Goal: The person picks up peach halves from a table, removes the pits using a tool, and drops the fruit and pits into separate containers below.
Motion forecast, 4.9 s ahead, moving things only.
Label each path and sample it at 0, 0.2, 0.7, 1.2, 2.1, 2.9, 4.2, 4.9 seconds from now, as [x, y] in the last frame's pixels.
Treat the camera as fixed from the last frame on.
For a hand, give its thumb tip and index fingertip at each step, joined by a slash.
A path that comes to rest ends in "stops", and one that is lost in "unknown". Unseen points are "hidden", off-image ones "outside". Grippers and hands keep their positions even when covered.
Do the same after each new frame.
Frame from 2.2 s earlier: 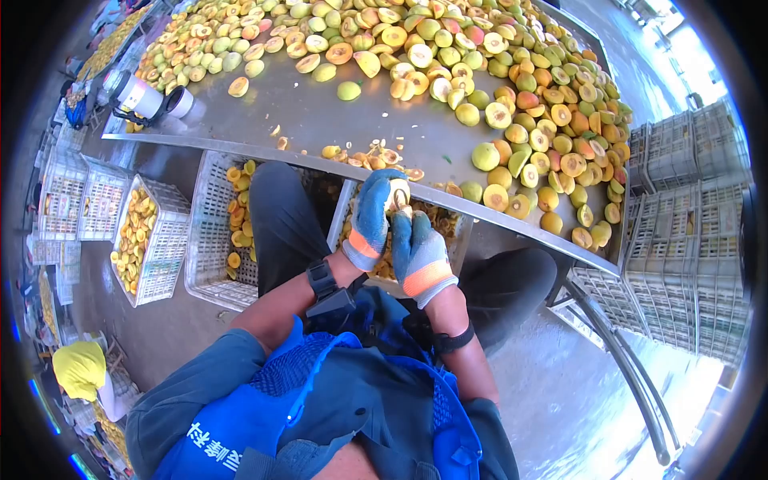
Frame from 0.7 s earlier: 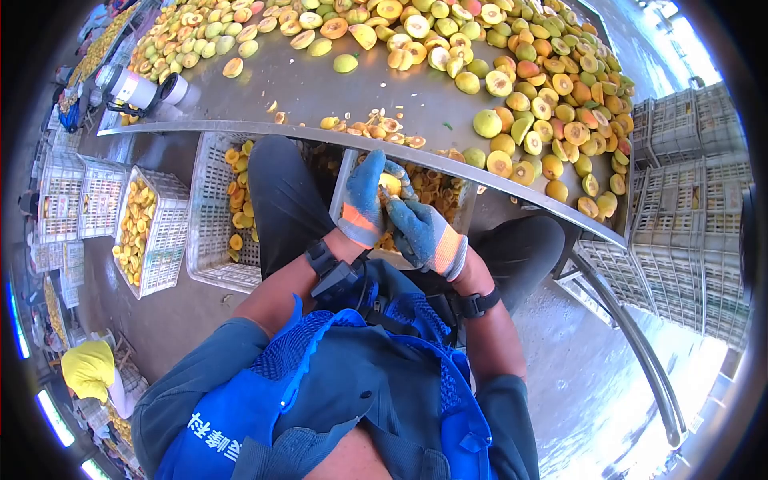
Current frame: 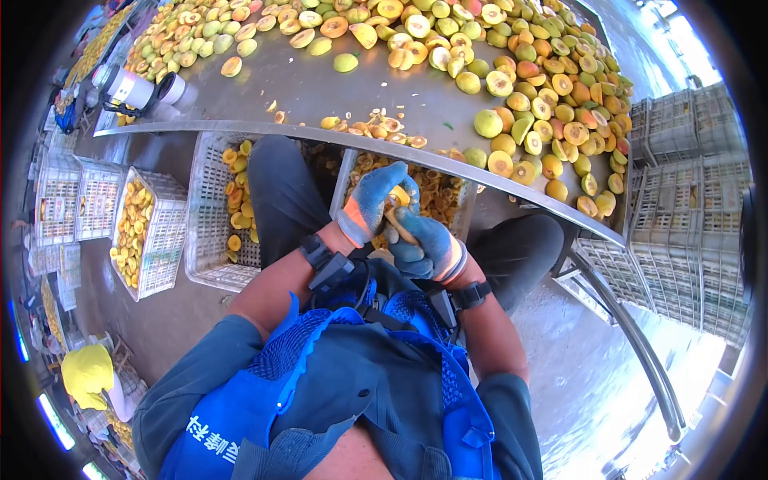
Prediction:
wooden-handled pitting tool: [394, 217] [392, 216] [384, 229] [425, 221] [420, 173] [410, 178] [396, 188] [404, 208]
yellow peach half: [398, 197] [398, 194] [229, 137] hidden hidden hidden hidden hidden
large yellow-green peach half: [488, 122] [488, 122] [488, 122] [490, 124] [407, 158] [404, 162] [400, 172] [405, 178]
left hand: [396, 165]/[408, 191] [395, 163]/[409, 188] [247, 126]/[240, 115] [491, 135]/[500, 115] [406, 148]/[416, 143] [410, 161]/[409, 148] [387, 150]/[403, 157] [391, 144]/[412, 161]
right hand: [405, 209]/[395, 236] [405, 209]/[395, 235] [382, 231]/[391, 238] [424, 229]/[428, 232] [414, 182]/[415, 187] [406, 188]/[410, 189] [399, 193]/[390, 211] [417, 201]/[405, 227]

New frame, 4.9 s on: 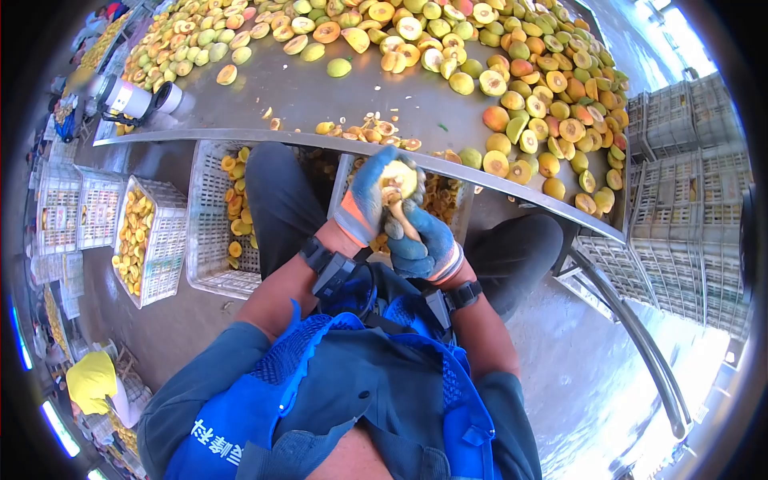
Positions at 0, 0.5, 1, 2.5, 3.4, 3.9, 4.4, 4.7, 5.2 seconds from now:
wooden-handled pitting tool: [397, 211] [361, 199] [384, 221] [410, 179] [398, 200] [404, 219] [399, 229] [415, 233] [420, 188]
large yellow-green peach half: [398, 181] [270, 160] [230, 160] hidden hidden hidden hidden hidden hidden
yellow-orange peach half: [496, 164] [496, 164] [496, 164] [396, 160] [398, 184] [366, 176] hidden hidden hidden
small green peach half: [470, 158] [470, 158] [470, 158] [470, 158] [470, 158] [470, 158] [470, 158] [465, 155] [390, 148]
left hand: [383, 147]/[404, 164] [276, 163]/[276, 143] [243, 151]/[237, 138] [376, 143]/[400, 142] [380, 153]/[401, 170] [356, 153]/[370, 161] [408, 128]/[405, 109] [469, 158]/[464, 140] [366, 140]/[397, 125]
right hand: [411, 204]/[399, 230] [362, 216]/[372, 214] [382, 230]/[392, 228] [405, 192]/[414, 192] [405, 205]/[395, 232] [409, 220]/[399, 246] [399, 231]/[409, 231] [415, 235]/[422, 235] [416, 202]/[414, 204]

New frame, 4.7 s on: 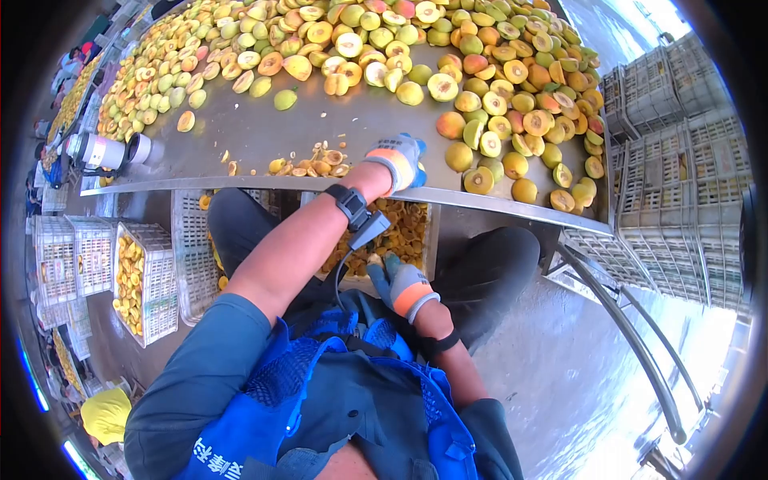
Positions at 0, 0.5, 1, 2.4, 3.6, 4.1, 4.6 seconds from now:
wooden-handled pitting tool: [374, 260] [359, 224] [338, 234] [332, 252] [337, 265] [330, 267] [375, 231]
small green peach half: [418, 172] [321, 189] [318, 225] [330, 234] [339, 243] [330, 243] hidden
left hand: [421, 175]/[416, 155] [298, 184]/[326, 162] [297, 207]/[321, 199] [316, 204]/[337, 220] [327, 216]/[348, 237] [310, 211]/[336, 231] [183, 230]/[167, 225]
right hand: [373, 264]/[384, 261] [355, 239]/[356, 240] [334, 247]/[345, 247] [336, 250]/[339, 278] [345, 256]/[340, 283] [343, 259]/[337, 288] [369, 243]/[379, 230]

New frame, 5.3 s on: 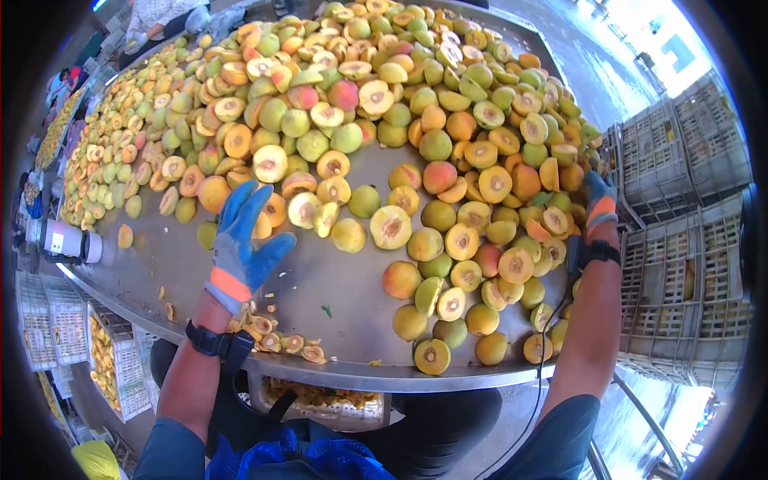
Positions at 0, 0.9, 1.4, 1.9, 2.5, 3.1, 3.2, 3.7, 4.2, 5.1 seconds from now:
wooden-handled pitting tool: hidden [367, 214] [327, 377] [252, 428] [231, 438] [236, 435] [239, 435] [247, 429] [244, 439] [242, 442]
bunch of peach halves: [528, 210] [322, 286] [321, 295] stops
pale green peach half: hidden [233, 268] [217, 276] [225, 422] [212, 439] [218, 438] [222, 433] [226, 436] [228, 442] [235, 437]
left hand: [288, 240]/[267, 192] [236, 293]/[227, 262] [233, 293]/[209, 253] [220, 437]/[223, 396] [195, 430]/[205, 424] [202, 424]/[219, 428] [202, 416]/[224, 425] [207, 422]/[227, 427] [209, 425]/[233, 431] [218, 422]/[237, 425]
right hand: [587, 170]/[585, 165] [360, 243]/[353, 214] [303, 394]/[305, 375] [240, 439]/[244, 429] [231, 450]/[239, 435] [234, 447]/[243, 433] [237, 446]/[245, 434] [244, 440]/[253, 428] [245, 443]/[252, 451] [244, 443]/[255, 455]

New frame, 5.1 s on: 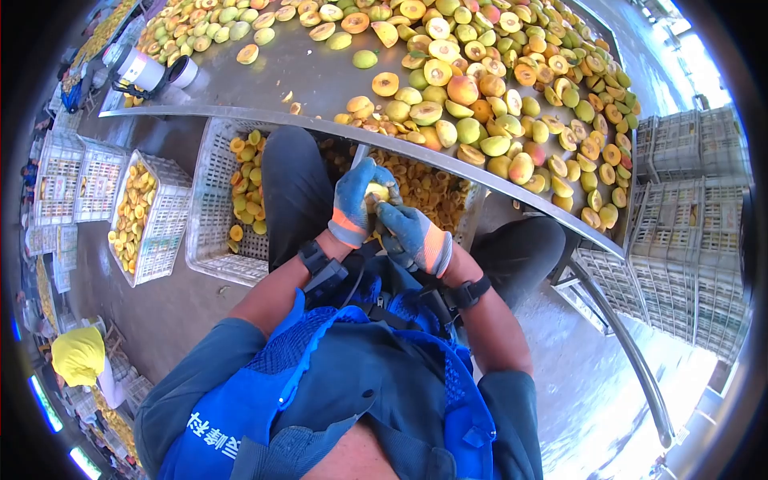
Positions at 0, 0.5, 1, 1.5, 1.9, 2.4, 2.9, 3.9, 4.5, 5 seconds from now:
wooden-handled pitting tool: [374, 206] [374, 212] [371, 218] [374, 225] [377, 229] [378, 223] [383, 226] [400, 229] [406, 226] [418, 169]
pale green peach half: [377, 193] [376, 193] [375, 200] [378, 207] [381, 211] [383, 206] [377, 205] [392, 209] hidden hidden
orange peach half: [385, 84] [385, 84] [385, 84] [385, 84] [385, 84] [385, 84] [385, 84] [385, 84] [385, 81] [365, 92]
left hand: [373, 165]/[383, 181] [371, 165]/[385, 185] [370, 170]/[386, 191] [379, 183]/[386, 200] [383, 187]/[390, 206] [380, 168]/[394, 197] [369, 165]/[386, 186] [392, 211]/[391, 201] [388, 90]/[378, 71] [367, 88]/[372, 79]
right hand: [381, 203]/[377, 231] [378, 206]/[373, 234] [374, 211]/[372, 237] [379, 218]/[378, 242] [383, 221]/[378, 245] [384, 221]/[378, 245] [388, 229]/[393, 225] [394, 240]/[406, 228] [402, 240]/[416, 228] [413, 186]/[415, 185]

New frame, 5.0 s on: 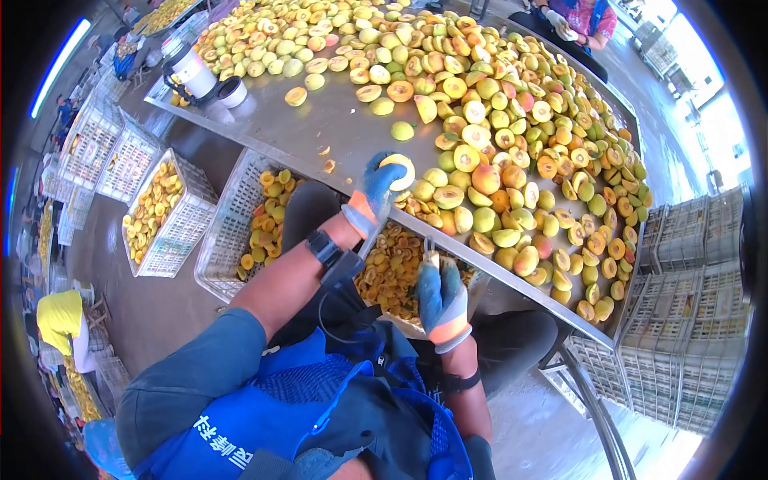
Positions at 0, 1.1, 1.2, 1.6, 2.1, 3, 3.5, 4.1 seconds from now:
wooden-handled pitting tool: [431, 256] [398, 258] [398, 259] [394, 257] [392, 266] [383, 293] [419, 271] [428, 279]
orange peach half: [397, 172] [391, 248] [391, 249] [392, 246] [389, 256] [385, 271] [361, 237] hidden
left hand: [400, 168]/[406, 159] [389, 236]/[400, 234] [393, 239]/[403, 237] [382, 231]/[402, 233] [390, 236]/[402, 249] [378, 228]/[392, 253] [348, 208]/[353, 214] [396, 180]/[399, 153]
right hand: [424, 271]/[425, 269] [392, 267]/[403, 266] [392, 267]/[401, 266] [393, 263]/[382, 269] [389, 273]/[381, 278] [391, 294]/[381, 315] [415, 281]/[409, 291] [423, 287]/[422, 295]

